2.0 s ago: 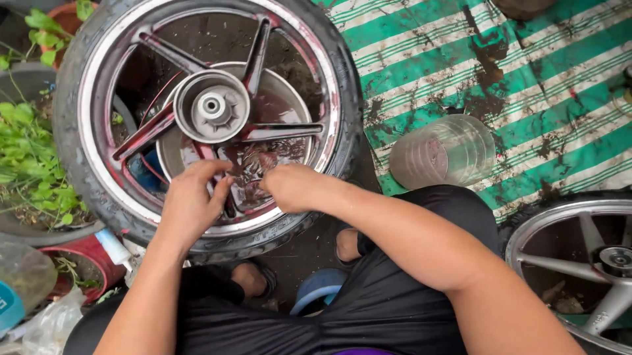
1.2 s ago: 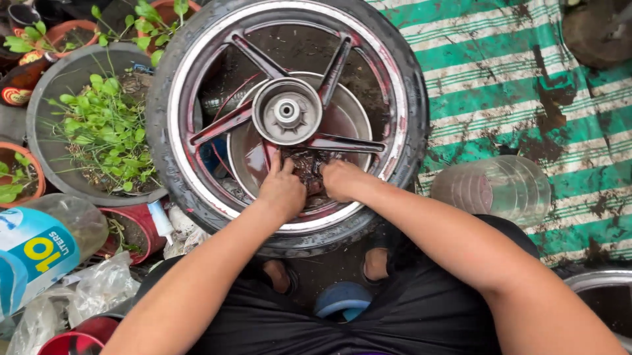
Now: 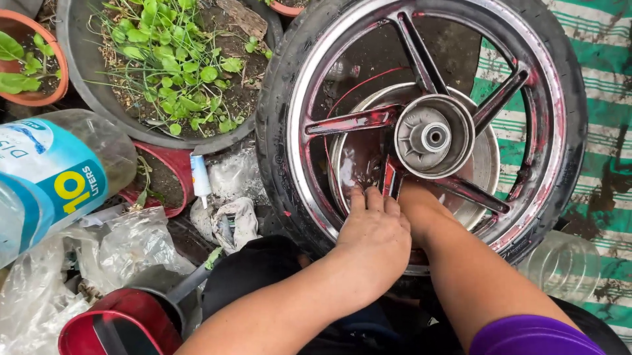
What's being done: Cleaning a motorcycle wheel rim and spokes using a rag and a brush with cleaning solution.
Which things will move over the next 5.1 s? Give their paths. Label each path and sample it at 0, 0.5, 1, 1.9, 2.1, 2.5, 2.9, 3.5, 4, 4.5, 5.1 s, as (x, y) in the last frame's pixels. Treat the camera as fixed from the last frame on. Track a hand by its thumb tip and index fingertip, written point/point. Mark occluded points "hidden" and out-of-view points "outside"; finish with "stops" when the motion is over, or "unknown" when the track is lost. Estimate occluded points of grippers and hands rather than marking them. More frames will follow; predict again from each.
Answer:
blue scrub brush: hidden hidden hidden (483, 204) (458, 201) (444, 182) (462, 169) (444, 219) (394, 205) (446, 237) (362, 165)
left hand: (394, 238)/(399, 215) (403, 231)/(406, 219) (403, 228)/(400, 224) (456, 227)/(447, 213) (451, 223)/(445, 210) (445, 205)/(448, 195) (419, 209)/(417, 203) (350, 171)/(351, 160) (348, 172)/(358, 159) (339, 166)/(358, 145) (341, 160)/(348, 138)
right hand: (365, 210)/(367, 206) (374, 201)/(377, 197) (399, 200)/(402, 194) (522, 207)/(512, 168) (546, 185)/(529, 160) (441, 230)/(425, 203) (470, 216)/(466, 191) (483, 250)/(472, 228) (403, 222)/(407, 209) (485, 280)/(494, 271) (351, 180)/(350, 177)

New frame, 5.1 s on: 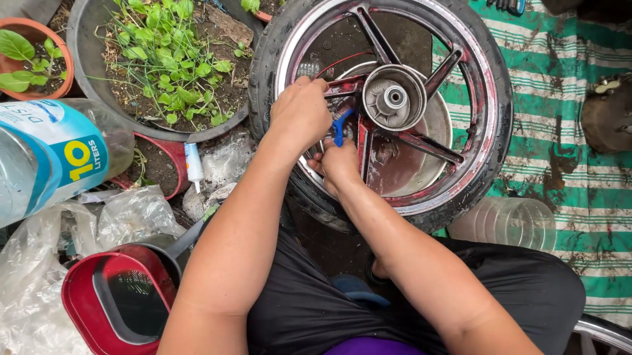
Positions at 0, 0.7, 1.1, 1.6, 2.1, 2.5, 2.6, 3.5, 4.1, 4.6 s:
blue scrub brush: (339, 128) (335, 141) (337, 143) (340, 147) (404, 161) (440, 161) (432, 157) (424, 162) (407, 177) (413, 169)
left hand: (318, 105)/(324, 92) (313, 106)/(325, 94) (310, 110)/(322, 98) (312, 109)/(290, 90) (291, 106)/(256, 136) (295, 110)/(239, 97) (309, 94)/(252, 60) (337, 97)/(303, 67) (366, 116)/(335, 81) (384, 134)/(363, 104)
right hand: (329, 140)/(329, 142) (332, 148)/(334, 141) (339, 159)/(340, 163) (349, 152)/(353, 162) (441, 177)/(423, 156) (468, 161)/(457, 158) (463, 150)/(448, 152) (454, 165)/(448, 167) (415, 179)/(410, 169) (442, 164)/(419, 155)

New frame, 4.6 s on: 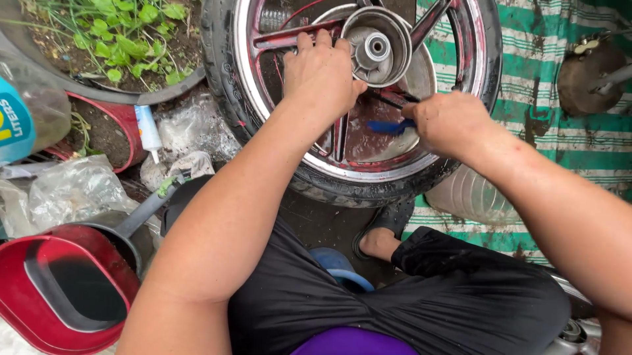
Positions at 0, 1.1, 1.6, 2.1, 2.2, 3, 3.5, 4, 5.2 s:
blue scrub brush: (395, 126) (407, 128) (394, 114) (383, 135) (378, 143) (405, 128) (414, 133) (482, 69) outside
left hand: (365, 84)/(340, 49) (361, 76)/(337, 40) (360, 79)/(341, 45) (365, 83)/(346, 46) (367, 84)/(347, 47) (366, 87)/(348, 53) (338, 83)/(341, 62) (347, 84)/(323, 30) (361, 97)/(329, 29)
right hand: (427, 119)/(402, 110) (429, 124)/(430, 131) (420, 117)/(421, 123) (392, 139)/(390, 136) (392, 146)/(397, 147) (430, 129)/(429, 134) (441, 128)/(432, 120) (492, 105)/(507, 90) outside

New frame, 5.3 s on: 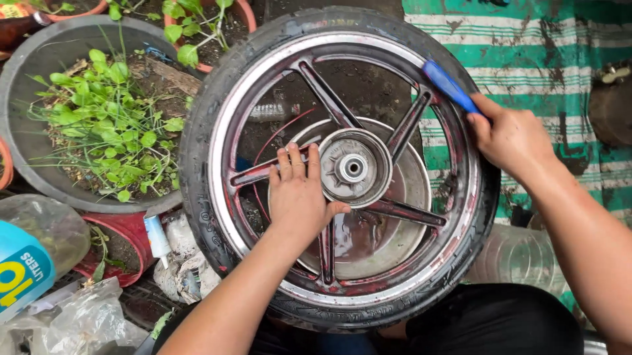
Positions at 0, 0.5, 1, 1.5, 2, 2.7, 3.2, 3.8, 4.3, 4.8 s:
blue scrub brush: (456, 91) (389, 57) (376, 50) (344, 52) (305, 71) (363, 53) (344, 47) (301, 73) (308, 71) (346, 51)
right hand: (471, 109)/(467, 95) (402, 73)/(399, 60) (389, 60)/(390, 43) (359, 61)/(358, 41) (330, 73)/(331, 58) (369, 53)/(387, 48) (351, 54)/(375, 52) (316, 73)/(340, 71) (321, 75)/(343, 74) (348, 61)/(376, 63)

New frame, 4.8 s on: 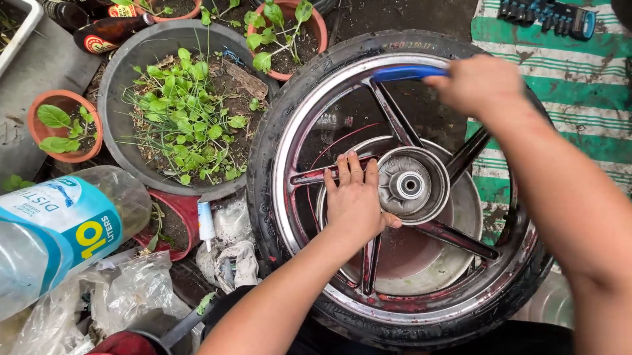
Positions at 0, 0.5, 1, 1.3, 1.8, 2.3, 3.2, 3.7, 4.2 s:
blue scrub brush: (415, 72) (390, 81) (404, 65) (342, 87) (356, 85) (471, 181) (451, 265) (436, 245) (368, 277)
left hand: (403, 223)/(371, 159) (402, 223)/(372, 158) (405, 223)/(374, 158) (403, 221)/(373, 158) (403, 221)/(373, 157) (388, 199)/(368, 162) (420, 241)/(405, 199) (390, 211)/(393, 176) (273, 165)/(274, 146)
right hand: (417, 82)/(443, 87) (396, 91)/(409, 86) (404, 74)/(428, 88) (356, 88)/(389, 103) (365, 92)/(392, 106) (488, 177)/(469, 204) (469, 257)/(454, 284) (447, 240)/(430, 255) (397, 305)/(379, 274)

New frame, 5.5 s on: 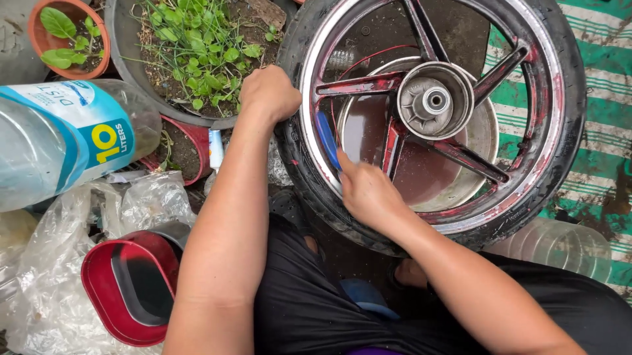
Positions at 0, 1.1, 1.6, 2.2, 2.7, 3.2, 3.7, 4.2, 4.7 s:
blue scrub brush: (331, 144) (338, 160) (337, 153) (331, 112) (338, 156) (340, 160) (402, 129) (394, 165) (391, 175)
left hand: (283, 97)/(286, 105) (304, 104)/(278, 81) (298, 97)/(277, 74) (298, 94)/(282, 78) (298, 94)/(282, 76) (307, 93)/(276, 44) (355, 102)/(322, 52) (365, 123)/(341, 65) (365, 130)/(349, 65)
right hand: (347, 172)/(341, 148) (353, 183)/(346, 162) (356, 180)/(349, 157) (349, 154)/(344, 129) (358, 184)/(350, 161) (359, 192)/(351, 164) (421, 168)/(415, 139) (417, 190)/(410, 162) (415, 195)/(408, 166)

